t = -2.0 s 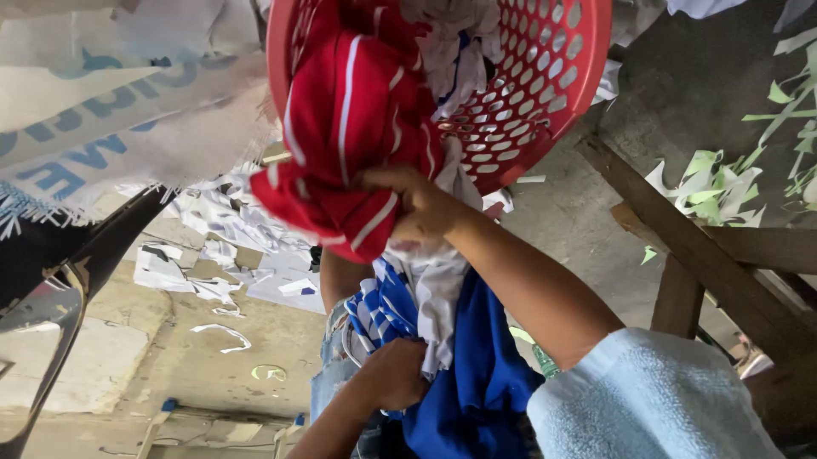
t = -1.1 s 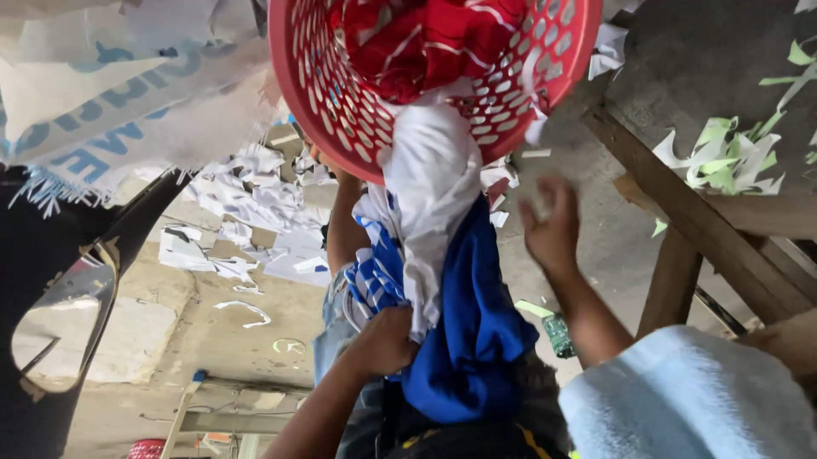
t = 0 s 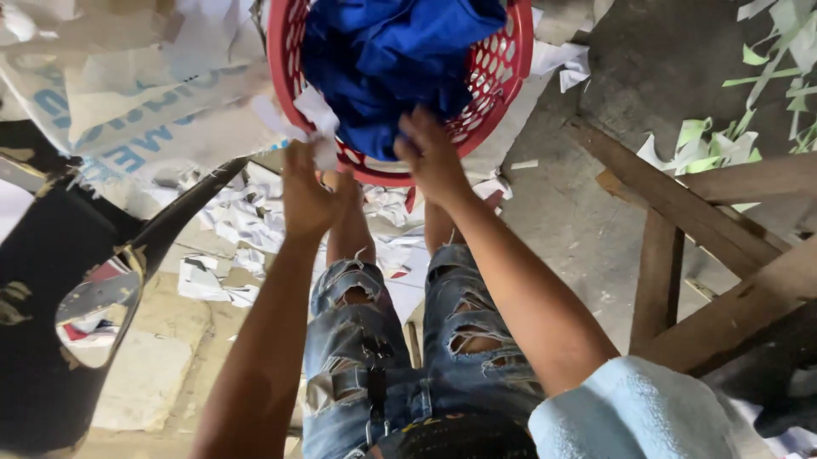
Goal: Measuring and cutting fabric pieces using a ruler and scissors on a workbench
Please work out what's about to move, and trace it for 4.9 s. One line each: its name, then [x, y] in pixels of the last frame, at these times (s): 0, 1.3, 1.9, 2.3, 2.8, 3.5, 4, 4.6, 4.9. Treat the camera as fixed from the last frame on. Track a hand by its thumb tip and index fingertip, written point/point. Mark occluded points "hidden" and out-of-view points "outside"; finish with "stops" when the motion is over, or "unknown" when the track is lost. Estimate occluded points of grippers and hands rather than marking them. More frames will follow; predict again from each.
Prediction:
large black fabric: hidden outside outside outside outside [729, 452] outside outside outside
left hand: [348, 171]/[328, 141] [274, 301]/[276, 287] [313, 287]/[313, 266] [338, 292]/[323, 274] [378, 280]/[359, 256] [538, 376]/[581, 368] outside/[538, 401] outside outside
right hand: [397, 142]/[401, 117] [798, 447]/outside [807, 388]/[800, 382] outside outside outside outside outside [606, 431]/[602, 435]

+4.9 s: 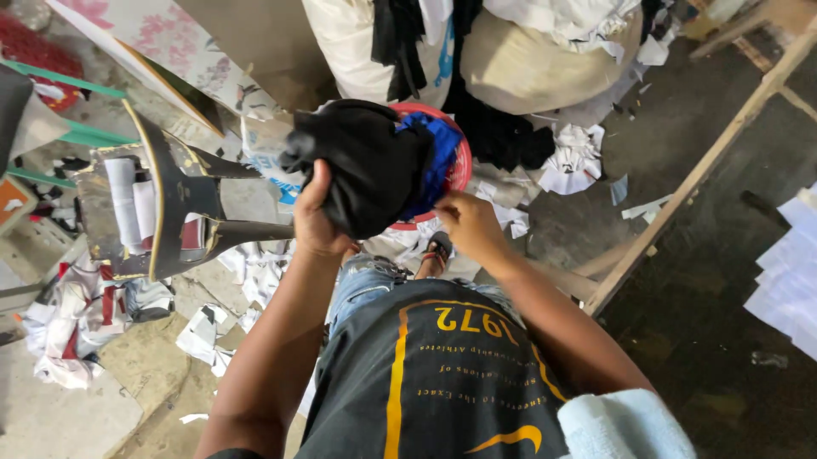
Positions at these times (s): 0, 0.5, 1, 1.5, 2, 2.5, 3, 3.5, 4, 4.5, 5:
large black fabric: [357, 166] [330, 173] [368, 178] hidden hidden hidden hidden hidden hidden hidden hidden
small black fabric piece: hidden hidden hidden hidden outside outside [736, 280] [653, 357] [656, 336] [738, 371] [683, 356]
left hand: [322, 167]/[345, 157] [310, 154]/[330, 141] [378, 174]/[365, 184] [714, 117]/[711, 97] outside outside [758, 108]/[777, 95] [585, 305]/[611, 307] [585, 301]/[611, 300] [618, 316]/[623, 306] [674, 240]/[670, 240]
right hand: [435, 215]/[430, 205] [423, 253]/[426, 209] [594, 322]/[604, 316] [778, 222]/[775, 232] outside outside [801, 330]/[805, 336] [601, 350]/[625, 355] [660, 376]/[651, 371] [810, 423]/[813, 431] outside

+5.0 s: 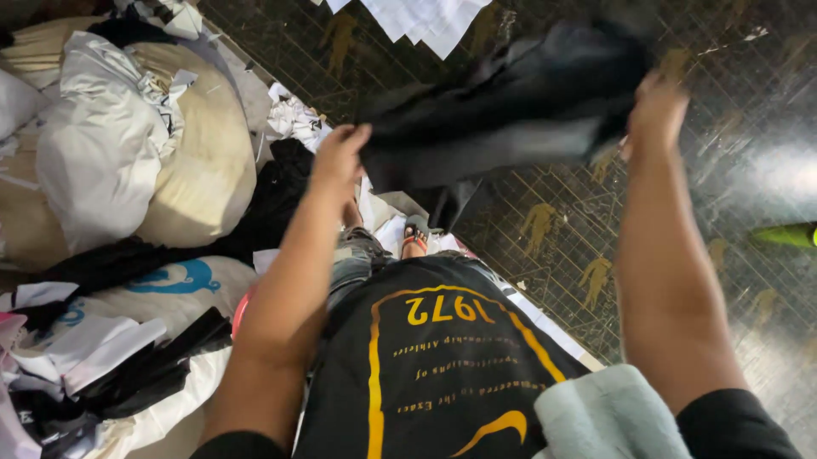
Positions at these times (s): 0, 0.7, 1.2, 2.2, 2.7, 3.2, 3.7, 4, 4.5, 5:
large black fabric: hidden hidden hidden [301, 351] [301, 351] [297, 359] [285, 371] [252, 426] [255, 422] [319, 358]
small black fabric piece: [498, 115] [473, 119] [430, 108] hidden hidden hidden hidden hidden hidden hidden
left hand: [364, 131]/[365, 132] [356, 211]/[349, 210] [233, 278]/[234, 274] [302, 290]/[314, 296] [328, 344]/[330, 351] [332, 340]/[334, 356] [298, 355]/[307, 347] [256, 397]/[274, 395] outside outside
right hand: [653, 94]/[653, 76] [436, 194]/[473, 151] [438, 121]/[434, 103] outside [276, 108]/[282, 99] unknown

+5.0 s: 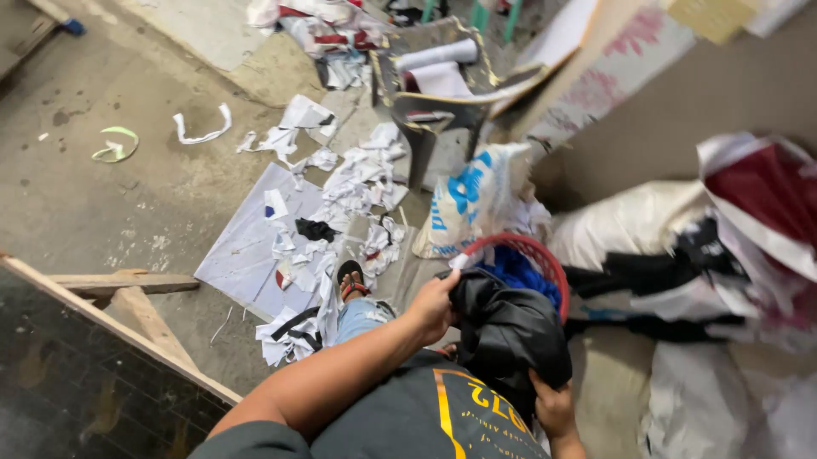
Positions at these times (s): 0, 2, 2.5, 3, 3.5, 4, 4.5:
large black fabric: [508, 338] outside outside outside outside outside outside
right hand: [543, 383]/[532, 365] outside outside outside outside outside outside

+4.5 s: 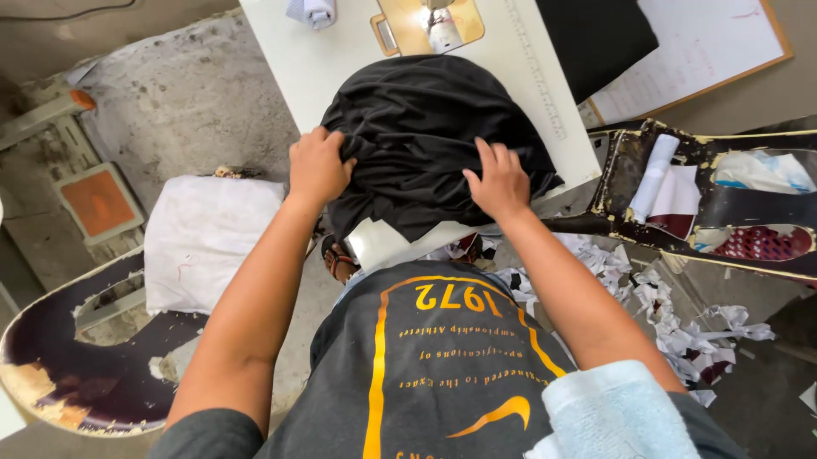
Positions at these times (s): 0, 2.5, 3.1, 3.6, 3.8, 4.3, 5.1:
large black fabric: [428, 143] hidden [501, 124] [444, 216] [440, 200] [409, 191] [420, 185]

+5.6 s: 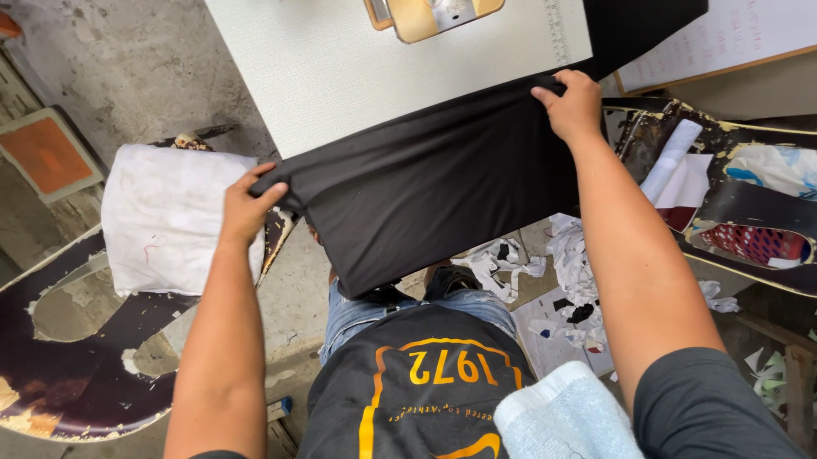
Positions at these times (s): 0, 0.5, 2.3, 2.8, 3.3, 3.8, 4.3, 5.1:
large black fabric: [421, 181] [416, 181] [431, 126] [439, 133] [441, 136] [454, 142] [466, 144] [475, 146]
left hand: [281, 183]/[276, 181] [267, 169]/[249, 177] [277, 83]/[240, 57] [381, 153]/[343, 110] [372, 164]/[334, 128] [399, 153]/[380, 129] [471, 33]/[464, 26] [474, 33]/[468, 30]

